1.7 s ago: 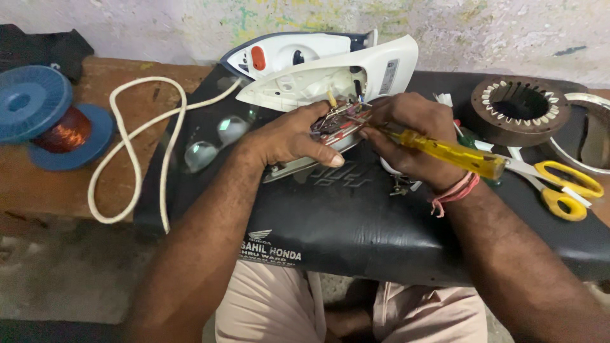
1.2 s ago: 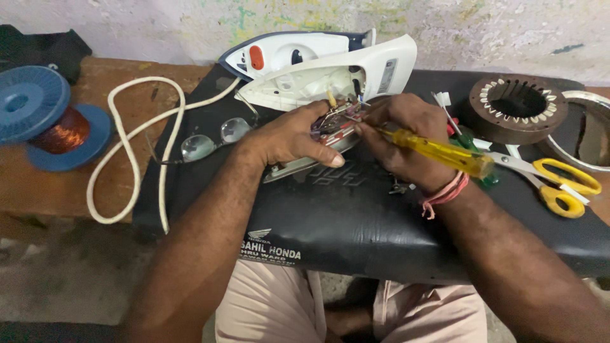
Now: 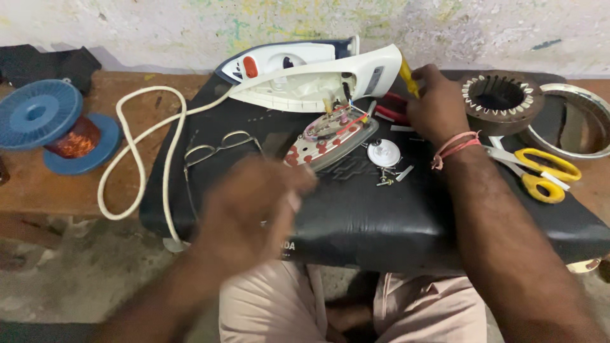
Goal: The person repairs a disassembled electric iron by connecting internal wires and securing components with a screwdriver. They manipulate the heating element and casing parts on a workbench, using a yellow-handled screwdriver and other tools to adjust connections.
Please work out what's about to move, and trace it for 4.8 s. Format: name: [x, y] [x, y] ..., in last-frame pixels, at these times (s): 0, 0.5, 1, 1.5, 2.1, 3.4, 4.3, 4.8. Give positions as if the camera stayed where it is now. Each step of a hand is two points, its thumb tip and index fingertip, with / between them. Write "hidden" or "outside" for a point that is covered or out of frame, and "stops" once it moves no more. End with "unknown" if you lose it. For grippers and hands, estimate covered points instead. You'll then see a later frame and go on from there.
yellow-handled screwdriver: [411, 84] [408, 93] [414, 82] [419, 99] [419, 99] [419, 99] [418, 87] [440, 56]
thin-framed eyeglasses: [219, 149] [242, 162] [283, 184] [354, 229] [436, 338] hidden hidden hidden
left hand: [282, 201]/[304, 178] [242, 161]/[258, 147] [247, 157]/[250, 149] [290, 218]/[287, 209] [330, 339]/[321, 330] outside [335, 177]/[318, 105] [327, 163]/[328, 105]
right hand: [412, 98]/[416, 76] [411, 104]/[416, 92] [403, 94]/[418, 86] [421, 72]/[425, 73] [518, 333]/[492, 289] [453, 280]/[434, 262] [407, 111]/[426, 99] [435, 83]/[447, 68]

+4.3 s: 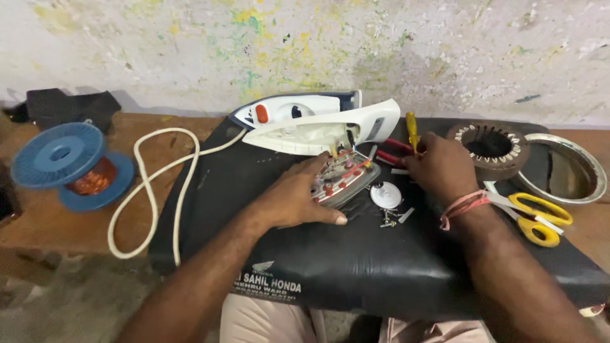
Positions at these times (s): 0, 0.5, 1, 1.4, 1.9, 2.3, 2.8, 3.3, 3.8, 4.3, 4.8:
yellow-handled screwdriver: [414, 139] [432, 116] [446, 112] [428, 173] [414, 171] [405, 181] [401, 184] [395, 190] [399, 185] [399, 186] [395, 189]
metal iron soleplate with red spots: [338, 183] [332, 178] [330, 175] [327, 177] stops
left hand: [338, 223]/[322, 154] [331, 210]/[332, 154] [327, 202]/[332, 162] [325, 201]/[329, 165] stops
right hand: [405, 161]/[422, 150] [429, 138]/[439, 126] [370, 131]/[375, 121] [363, 163]/[370, 156] [353, 170]/[358, 159] [349, 171]/[354, 163] [349, 171]/[351, 163] [346, 174]/[345, 164] stops

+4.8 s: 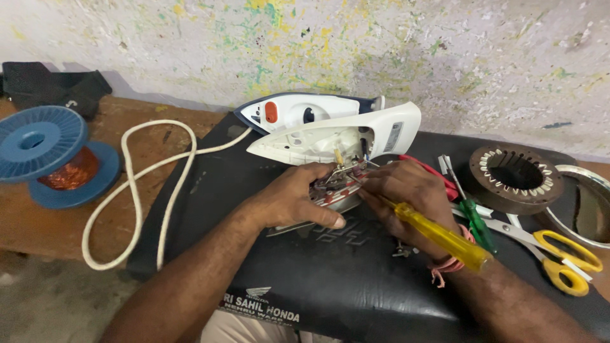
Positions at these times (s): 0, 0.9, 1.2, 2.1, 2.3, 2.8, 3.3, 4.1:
yellow-handled screwdriver: [421, 224] [469, 217] [437, 221] [430, 218] stops
left hand: [336, 226]/[340, 183] [338, 226]/[341, 180] [335, 222]/[343, 181] [339, 149]/[346, 146] [340, 151]/[342, 152] [345, 152]/[338, 157] [339, 152]/[347, 153] [341, 154]/[341, 157]
right hand: [364, 194]/[363, 184] [385, 181]/[387, 177] [387, 195]/[392, 171] [382, 193]/[388, 175] stops

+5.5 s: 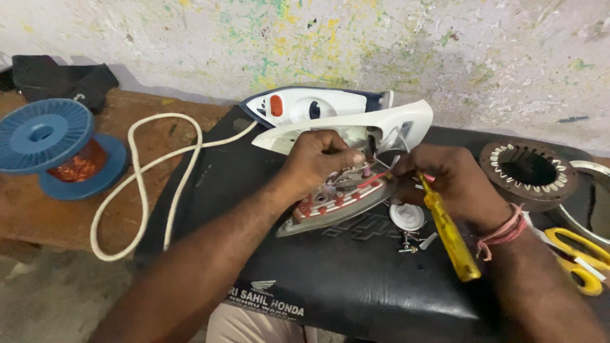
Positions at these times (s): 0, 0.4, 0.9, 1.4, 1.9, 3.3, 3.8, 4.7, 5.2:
yellow-handled screwdriver: [441, 217] [519, 188] [460, 228] [448, 223] [440, 221] [439, 219] [438, 206] [447, 185] [447, 179]
white plastic iron housing: [349, 125] [350, 132] [347, 136] [347, 136] [347, 136] [347, 136] [346, 137] [348, 132] [348, 132]
left hand: [358, 158]/[347, 159] [367, 171]/[356, 170] [359, 168]/[358, 159] [341, 243]/[338, 157] [342, 239]/[336, 158] [342, 236]/[335, 162] [344, 229]/[331, 164] stops
right hand: [397, 197]/[396, 175] [467, 188]/[432, 184] [386, 208]/[383, 200] [380, 206]/[383, 195] [375, 208]/[379, 198] [375, 207]/[380, 197] [376, 201]/[380, 193] [379, 193]/[381, 184] [382, 187]/[379, 178]

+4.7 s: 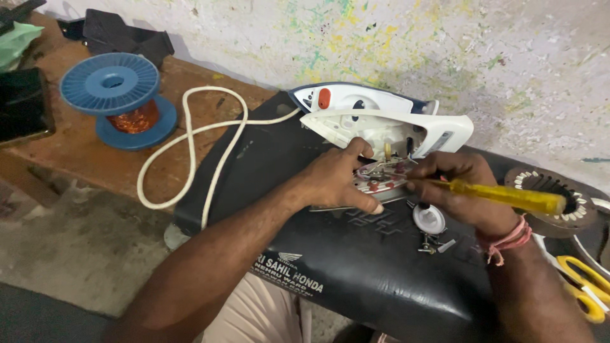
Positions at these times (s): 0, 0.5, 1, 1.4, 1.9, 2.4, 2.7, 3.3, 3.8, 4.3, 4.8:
yellow-handled screwdriver: [481, 191] [482, 185] [501, 202] [487, 204] [481, 212] [471, 218] [464, 223] [550, 214] [443, 208] stops
left hand: [374, 212]/[367, 152] [375, 212]/[367, 153] [370, 208]/[366, 163] [371, 210]/[367, 164] [371, 210]/[366, 164] [370, 209]/[366, 163] [371, 209]/[365, 161] [370, 208]/[368, 160] [383, 160]/[371, 141] [398, 146]/[388, 149] [389, 144]/[394, 146]
right hand: [413, 189]/[416, 181] [416, 184]/[414, 176] [436, 187]/[437, 180] [423, 192]/[424, 181] [420, 193]/[419, 177] [413, 196]/[412, 183] [412, 197]/[410, 183] [476, 167]/[473, 158] [426, 196]/[432, 168] stops

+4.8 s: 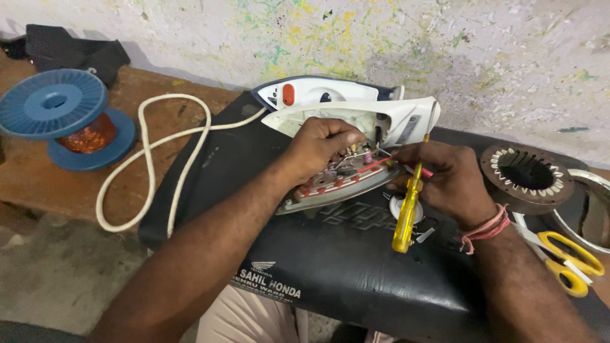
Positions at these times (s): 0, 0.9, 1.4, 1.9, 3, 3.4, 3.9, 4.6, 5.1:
yellow-handled screwdriver: [412, 197] [410, 193] [410, 193] [410, 193] [411, 193] [411, 193] [412, 193] [432, 196] [489, 223]
metal iron soleplate with red spots: [341, 182] [338, 178] [338, 178] [338, 178] [339, 179] [338, 178] [339, 179] [350, 187] [354, 194]
white plastic iron housing: [356, 119] [356, 119] [356, 119] [356, 119] [356, 119] [356, 119] [356, 119] [355, 126] [356, 134]
left hand: [356, 137]/[362, 139] [355, 139]/[352, 143] [351, 141]/[357, 139] [354, 140]/[353, 139] [355, 141]/[353, 142] [358, 139]/[349, 144] [355, 140]/[352, 144] [346, 234]/[338, 155] [346, 233]/[345, 169]
right hand: [392, 189]/[397, 157] [389, 187]/[396, 158] [389, 188]/[396, 159] [389, 188]/[396, 158] [390, 189]/[396, 158] [390, 190]/[396, 159] [390, 190]/[397, 160] [411, 188]/[413, 162] [410, 199]/[412, 191]

